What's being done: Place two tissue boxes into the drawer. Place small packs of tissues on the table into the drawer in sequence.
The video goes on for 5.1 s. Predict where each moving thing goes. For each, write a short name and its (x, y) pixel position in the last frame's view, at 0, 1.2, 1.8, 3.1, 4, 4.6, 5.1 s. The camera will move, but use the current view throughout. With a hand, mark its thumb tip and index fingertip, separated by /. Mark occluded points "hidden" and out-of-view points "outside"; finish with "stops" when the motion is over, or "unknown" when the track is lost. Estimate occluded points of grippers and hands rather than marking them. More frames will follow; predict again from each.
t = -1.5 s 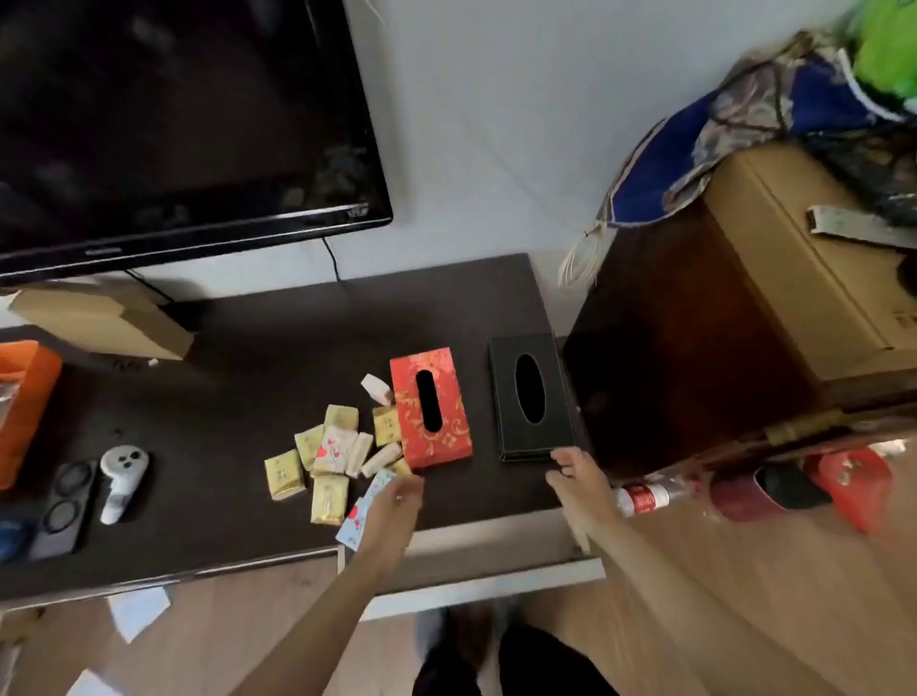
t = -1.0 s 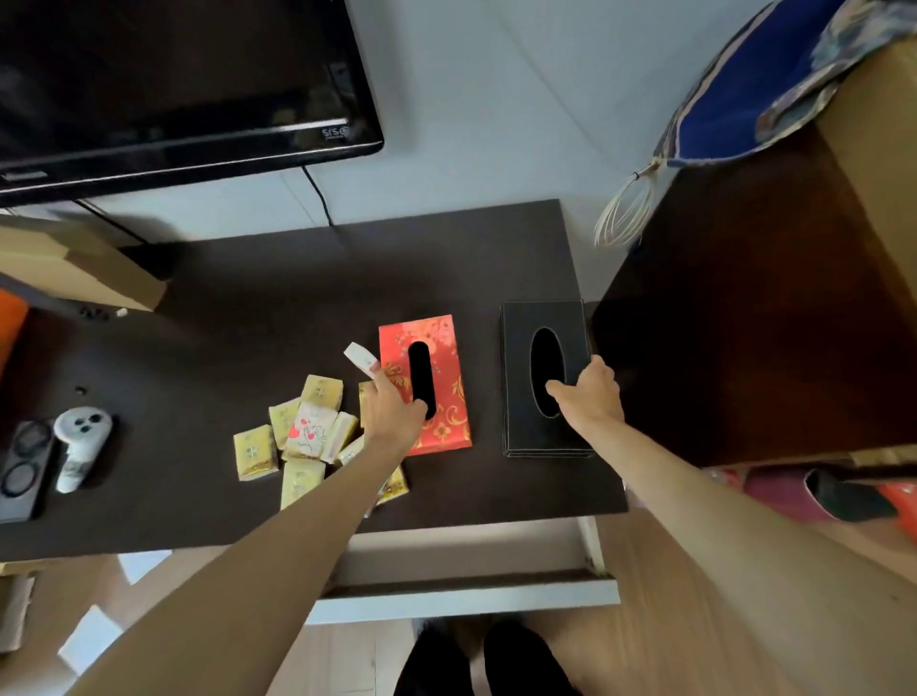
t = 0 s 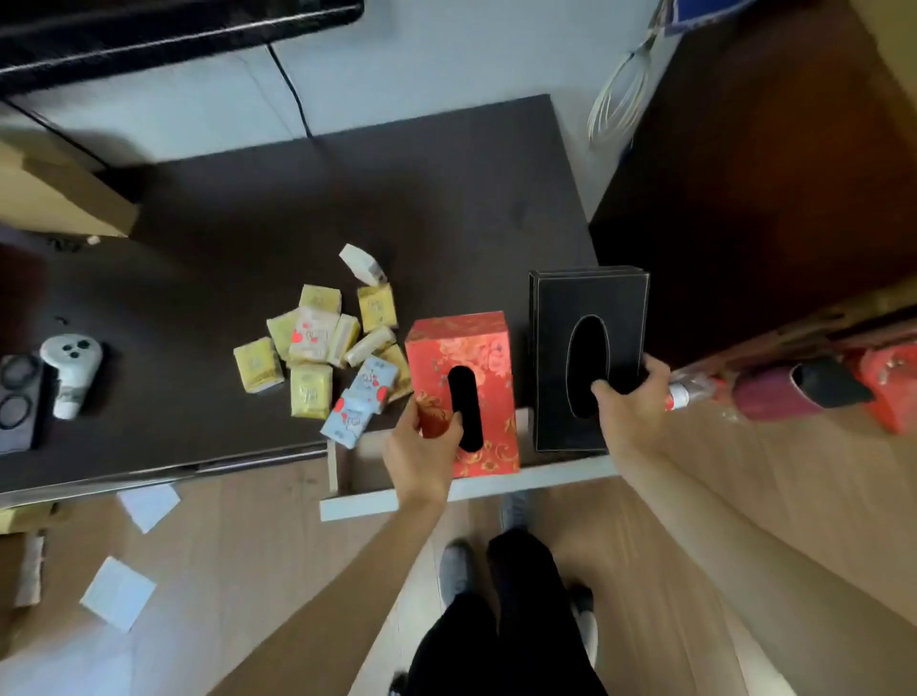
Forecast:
red patterned tissue box: (464, 397) (433, 548) (434, 548) (499, 587) (497, 644) (464, 673) (464, 673)
black tissue box: (587, 362) (526, 512) (521, 514) (577, 505) (578, 528) stops
drawer with silver front edge: (470, 462) (470, 527) (466, 534) (458, 611) stops
left hand: (457, 413)/(444, 422) (430, 551)/(416, 543) (437, 490)/(432, 455) (492, 473)/(483, 461) (496, 502)/(487, 486) (343, 452)/(334, 432) (365, 451)/(342, 422)
right hand: (594, 387)/(630, 357) (536, 527)/(561, 509) (512, 472)/(512, 420) (562, 448)/(560, 429) (564, 473)/(554, 450) (393, 422)/(385, 402) (390, 422)/(384, 383)

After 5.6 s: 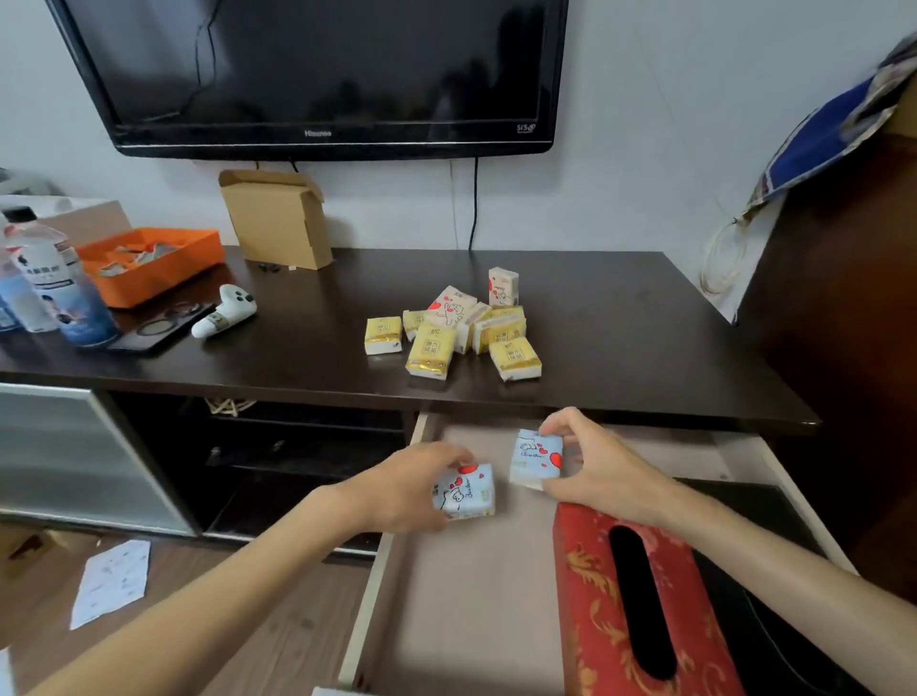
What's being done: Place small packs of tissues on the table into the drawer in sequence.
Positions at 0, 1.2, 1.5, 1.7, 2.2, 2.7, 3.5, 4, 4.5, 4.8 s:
blue cartoon tissue pack: (464, 491) (484, 526) stops
blue cartoon tissue pack: (537, 459) (527, 530) (527, 529) (524, 526) stops
yellow tissue pack: (431, 350) (431, 350) (431, 350) (431, 350) (439, 380) (444, 390) (454, 595) (468, 599) (474, 595) (477, 594)
yellow tissue pack: (514, 357) (514, 357) (514, 357) (514, 357) (520, 369) (516, 381) (522, 594) (515, 600) (527, 602) (531, 601)
left hand: (453, 515)/(474, 460) (477, 553)/(496, 460) (483, 538)/(496, 455) (467, 440)/(478, 404) (436, 400)/(445, 373) (441, 406)/(443, 383) (452, 636)/(474, 551) (474, 642)/(487, 555) (468, 592)/(483, 524) (474, 590)/(491, 532)
right hand: (543, 487)/(543, 437) (531, 543)/(519, 492) (518, 524)/(515, 477) (533, 433)/(520, 414) (524, 389)/(521, 369) (508, 402)/(522, 382) (517, 637)/(534, 569) (505, 632)/(515, 557) (517, 612)/(529, 543) (526, 605)/(527, 540)

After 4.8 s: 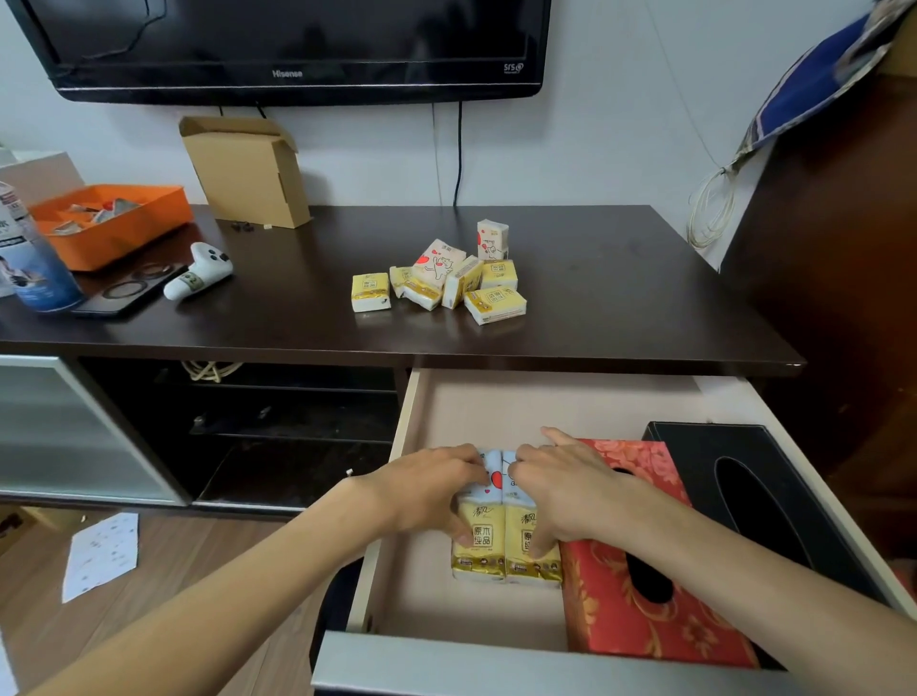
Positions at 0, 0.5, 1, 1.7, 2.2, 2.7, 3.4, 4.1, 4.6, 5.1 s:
yellow tissue pack: (496, 304) (496, 304) (546, 298) (559, 322) (562, 329) (537, 544) (540, 600) stops
yellow tissue pack: (461, 281) (461, 281) (495, 259) (504, 320) (509, 334) (478, 558) (483, 600) (475, 599) stops
left hand: (474, 536)/(488, 482) (448, 342)/(454, 326) (490, 287)/(488, 271) (492, 315)/(485, 305) (505, 354)/(505, 324) (477, 595)/(473, 540) (486, 616)/(478, 603) (472, 544)/(479, 519) (474, 471)/(471, 456) (438, 399)/(454, 386)
right hand: (525, 547)/(524, 488) (535, 324)/(506, 319) (532, 323)/(554, 328) (554, 347)/(561, 317) (562, 362)/(557, 319) (540, 590)/(556, 550) (542, 614)/(519, 586) (524, 501)/(519, 507) (532, 461)/(510, 453) (528, 379)/(506, 382)

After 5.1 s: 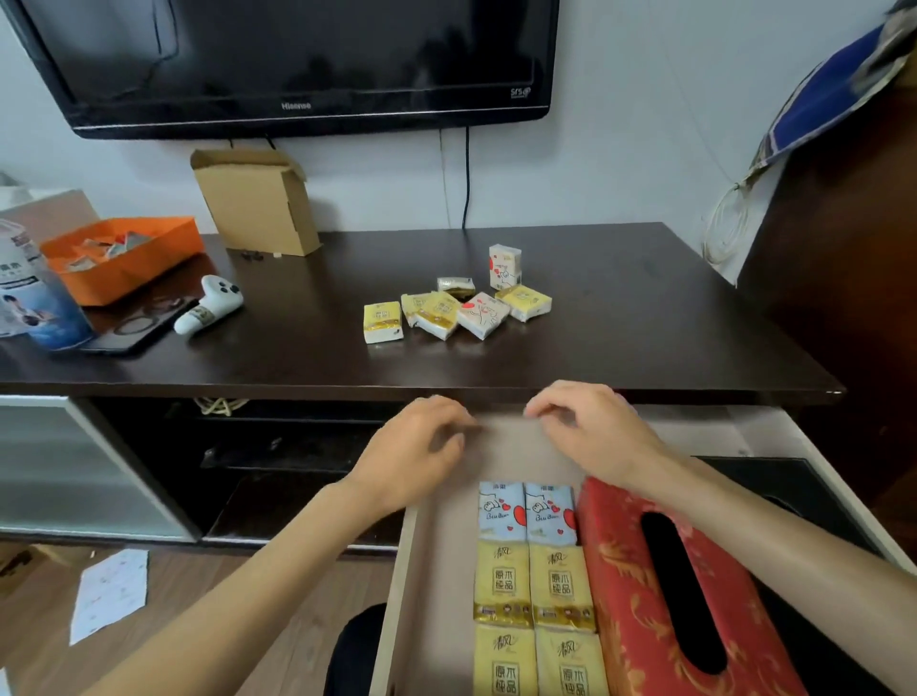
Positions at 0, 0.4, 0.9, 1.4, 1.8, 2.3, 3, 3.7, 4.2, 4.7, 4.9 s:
yellow tissue pack: (437, 314) (437, 314) (438, 341) (458, 363) (461, 367) (497, 489) (501, 501) stops
yellow tissue pack: (524, 301) (524, 301) (528, 320) (557, 345) (550, 346) (555, 481) (549, 499) stops
yellow tissue pack: (414, 306) (414, 306) (414, 306) (414, 306) (414, 306) (414, 306) (414, 306) (414, 306) (416, 310) (454, 305) (485, 359)
left hand: (457, 438)/(473, 423) (435, 350)/(438, 320) (443, 357)/(437, 353) (459, 378)/(453, 356) (464, 386)/(456, 363) (500, 521)/(508, 450) (509, 534)/(510, 467) (398, 337)/(387, 297) (392, 336)/(381, 308) stops
right hand: (551, 416)/(528, 419) (528, 333)/(535, 295) (518, 338)/(540, 324) (591, 340)/(568, 326) (545, 360)/(558, 331) (564, 524)/(539, 434) (554, 537)/(528, 449) (473, 341)/(465, 314) (418, 326)/(410, 307) (433, 325)/(444, 302) (463, 389)/(470, 354)

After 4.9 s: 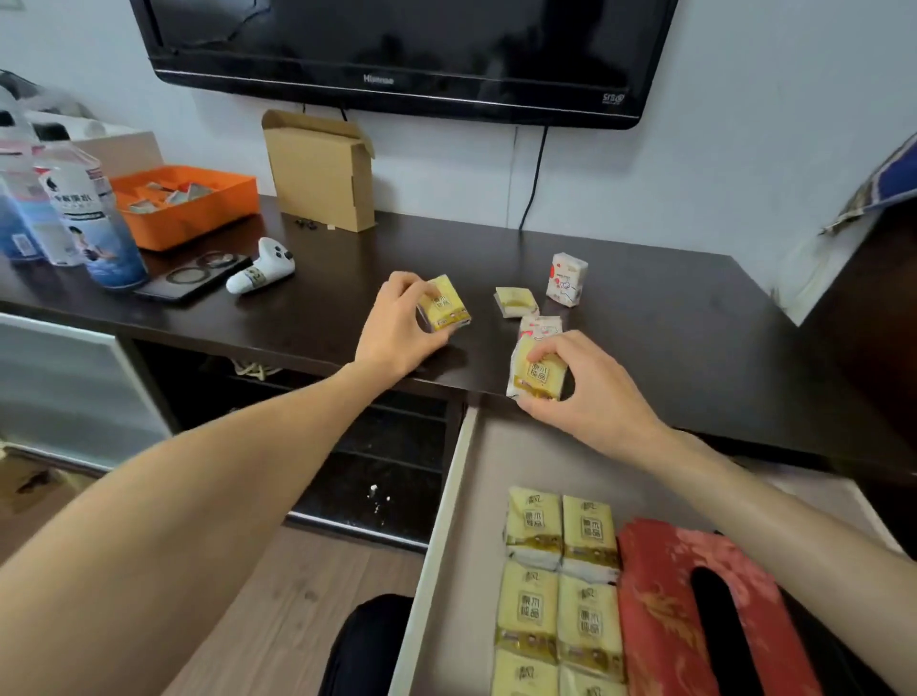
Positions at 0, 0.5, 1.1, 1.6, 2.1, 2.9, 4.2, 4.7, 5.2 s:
yellow tissue pack: (444, 304) (528, 542) (531, 603) (531, 584) stops
yellow tissue pack: (539, 370) (604, 562) (591, 610) (588, 600) stops
white cartoon tissue pack: (540, 327) (540, 327) (540, 327) (540, 327) (545, 333) (541, 345) outside (534, 693) outside
white cartoon tissue pack: (566, 280) (566, 280) (566, 280) (566, 280) (566, 280) (601, 320) outside outside outside
left hand: (451, 333)/(433, 302) (518, 594)/(532, 525) (539, 654)/(539, 568) (540, 522)/(538, 487) (547, 359)/(551, 325) (545, 357)/(546, 339) outside outside/(552, 681) outside
right hand: (518, 400)/(530, 364) (585, 624)/(586, 534) (567, 655)/(561, 558) (600, 491)/(601, 486) (590, 321)/(600, 306) (601, 324)/(609, 318) outside/(619, 681) outside outside

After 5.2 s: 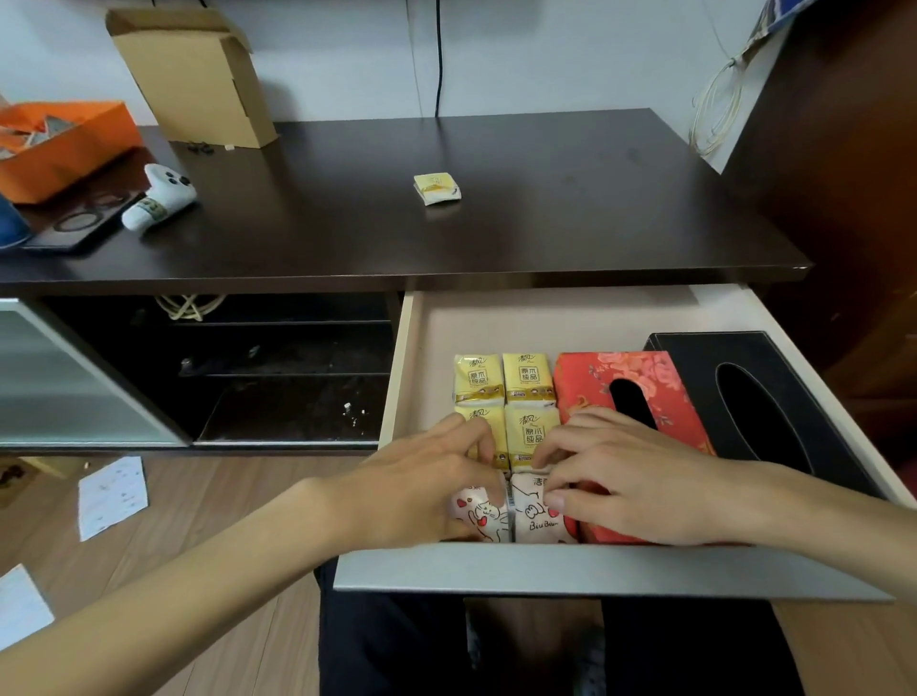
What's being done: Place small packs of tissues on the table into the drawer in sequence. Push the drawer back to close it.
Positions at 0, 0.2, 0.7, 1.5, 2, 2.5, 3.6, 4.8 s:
drawer with silver front edge: (602, 431) (602, 431) (602, 431) (602, 431) (602, 431) (602, 431) (605, 405) (565, 331)
yellow tissue pack: (437, 188) (437, 188) (442, 183) (474, 243) (466, 257) (475, 372) (492, 384) hidden
white cartoon tissue pack: (483, 512) (483, 505) (478, 488) stops
left hand: (493, 529)/(506, 503) (500, 512)/(517, 479) (455, 212)/(453, 184) (470, 248)/(469, 231) (405, 365)/(418, 342) (390, 465)/(405, 435) (483, 552)/(453, 511) (458, 422)/(419, 364)
right hand: (541, 493)/(545, 506) (543, 423)/(536, 432) (545, 240)/(537, 228) (533, 243)/(525, 221) (471, 275)/(467, 251) (484, 394)/(474, 369) (709, 571)/(726, 500) (714, 407)/(765, 361)

